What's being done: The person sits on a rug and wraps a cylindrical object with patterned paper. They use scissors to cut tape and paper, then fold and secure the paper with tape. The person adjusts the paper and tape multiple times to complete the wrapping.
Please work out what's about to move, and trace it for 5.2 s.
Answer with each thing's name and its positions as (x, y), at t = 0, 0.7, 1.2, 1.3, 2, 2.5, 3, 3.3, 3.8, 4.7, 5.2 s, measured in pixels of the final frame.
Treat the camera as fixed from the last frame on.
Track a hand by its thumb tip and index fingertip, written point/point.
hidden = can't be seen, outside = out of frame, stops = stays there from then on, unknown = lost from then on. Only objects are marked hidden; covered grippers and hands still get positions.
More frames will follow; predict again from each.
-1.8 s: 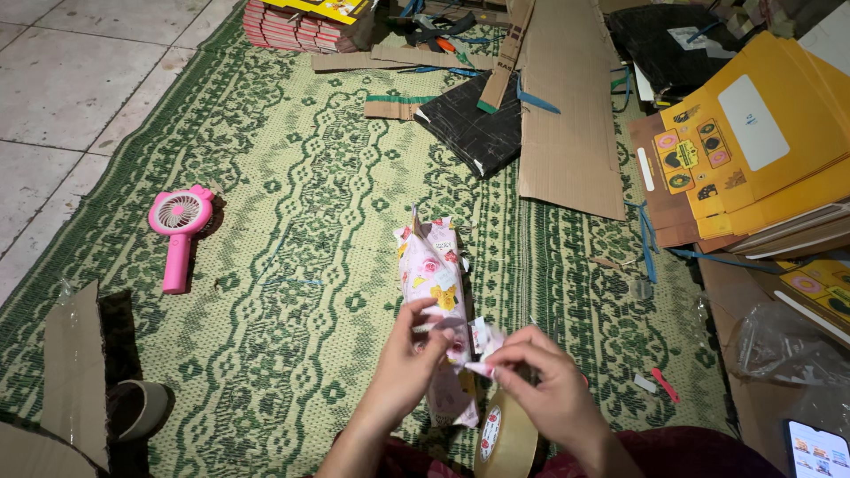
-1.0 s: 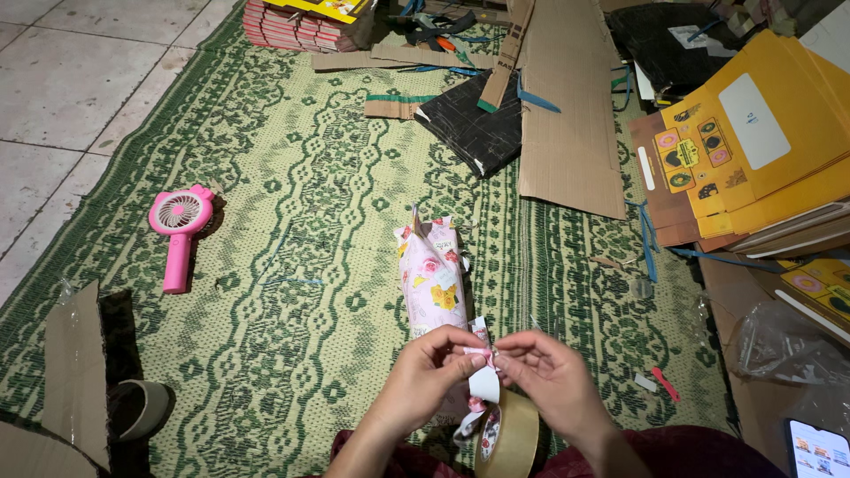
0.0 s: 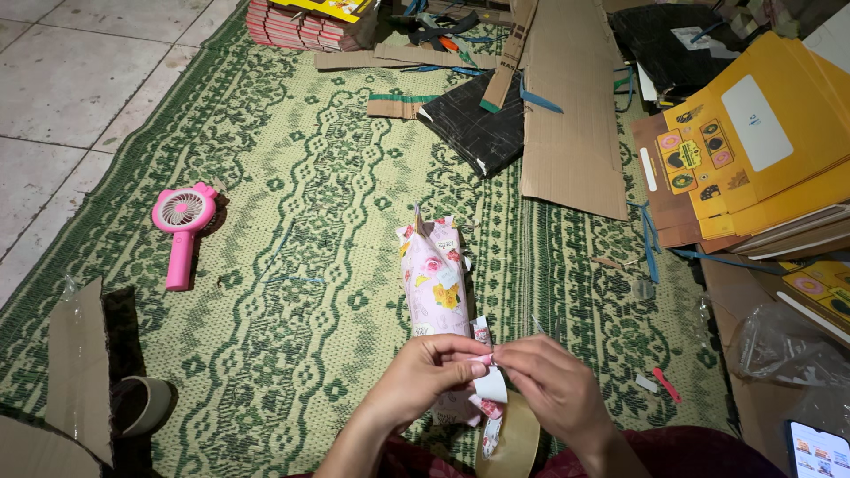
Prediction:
strip of floral wrapping paper: (489, 382) (483, 372) (484, 369) (484, 370) (488, 369) (487, 371) (484, 364) (482, 367) (476, 382) (485, 381) (487, 381)
left hand: (480, 366)/(490, 355) (477, 367)/(483, 351) (475, 359)/(478, 341) (474, 360)/(477, 344) (474, 357)/(475, 343) (474, 359)/(478, 346) (484, 373)/(486, 339) (479, 346)/(487, 340) (474, 347)/(482, 363) (484, 357)/(487, 356) (479, 349)/(483, 352)
right hand: (505, 371)/(499, 357) (498, 363)/(492, 347) (497, 365)/(492, 337) (500, 363)/(495, 341) (498, 371)/(489, 355) (504, 362)/(496, 360) (511, 354)/(504, 354) (512, 355)/(507, 331) (499, 365)/(498, 351) (504, 358)/(498, 346) (496, 365)/(494, 353)

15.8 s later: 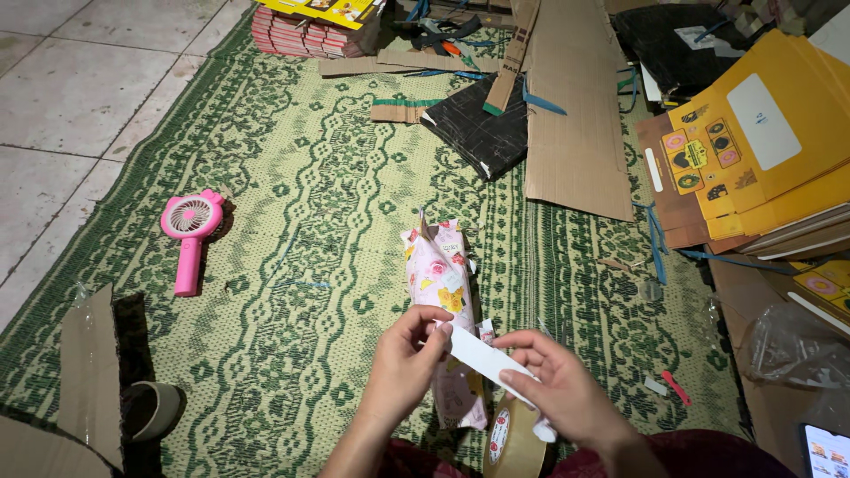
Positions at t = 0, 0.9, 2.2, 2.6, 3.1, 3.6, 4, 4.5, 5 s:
strip of floral wrapping paper: (489, 364) (499, 372) (501, 378) (505, 370) (506, 359) (497, 362) (497, 358) (502, 380) (501, 386)
left hand: (447, 328)/(451, 321) (482, 363)/(485, 350) (481, 354)/(485, 346) (477, 351)/(479, 341) (473, 350)/(485, 346) (486, 360)/(487, 344) (485, 357)/(487, 359) (488, 361)/(483, 348) (485, 356)/(487, 351)
right hand: (503, 375)/(492, 346) (496, 370)/(499, 364) (502, 368)/(493, 355) (501, 363)/(496, 347) (507, 365)/(506, 356) (507, 360)/(509, 339) (510, 359)/(497, 341) (501, 365)/(500, 347) (505, 365)/(498, 354)

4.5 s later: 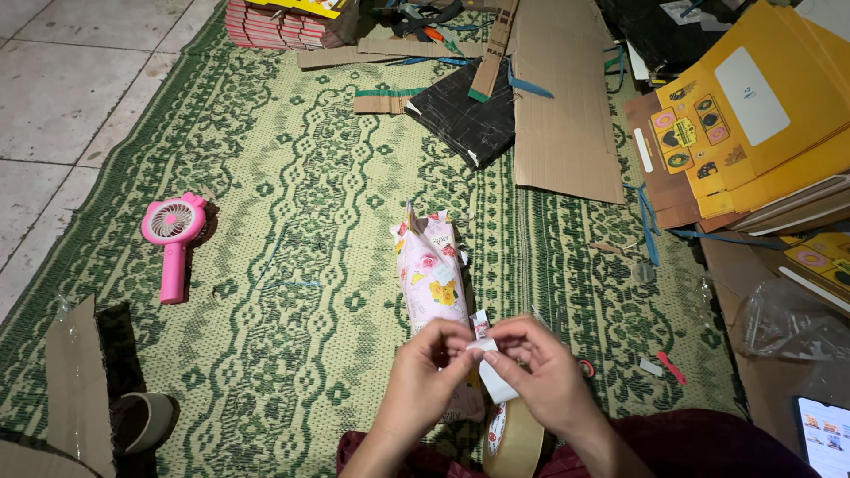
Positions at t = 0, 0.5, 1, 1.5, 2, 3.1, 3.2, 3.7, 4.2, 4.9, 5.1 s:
left hand: (478, 354)/(473, 342) (475, 350)/(478, 344) (472, 352)/(479, 346) (476, 354)/(477, 347) (466, 341)/(473, 335) (457, 345)/(471, 343) (461, 345)/(473, 343) (466, 346)/(468, 339) (467, 342)/(465, 325) (479, 356)/(479, 345) (481, 355)/(477, 340)
right hand: (491, 358)/(490, 340) (496, 357)/(489, 346) (494, 362)/(488, 349) (500, 353)/(488, 342) (493, 357)/(485, 339) (497, 367)/(484, 356) (496, 367)/(483, 356) (495, 362)/(489, 345) (493, 355)/(484, 348) (501, 345)/(485, 332) (495, 351)/(484, 336)

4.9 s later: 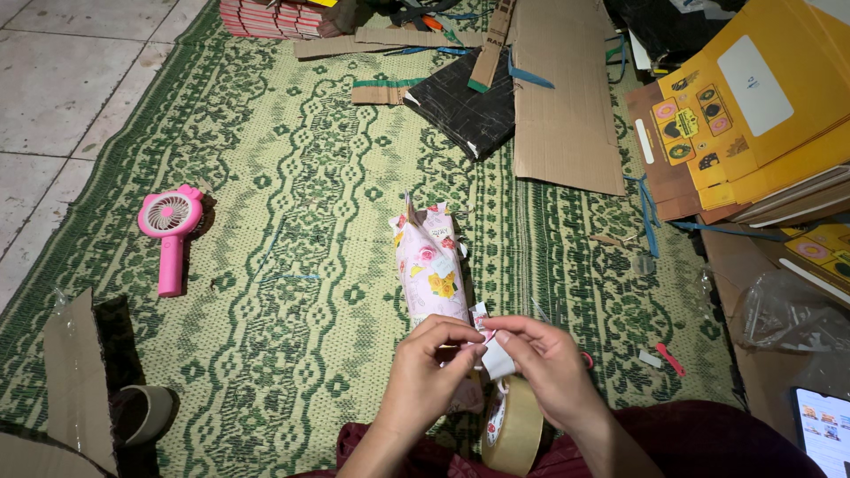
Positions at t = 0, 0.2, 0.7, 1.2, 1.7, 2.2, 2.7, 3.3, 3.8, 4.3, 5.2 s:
strip of floral wrapping paper: (495, 357) (493, 360) (481, 364) (481, 360) (478, 364) (469, 370) (472, 347) (470, 342) (467, 340) (472, 354) (459, 348)
right hand: (502, 338)/(485, 325) (495, 345)/(484, 329) stops

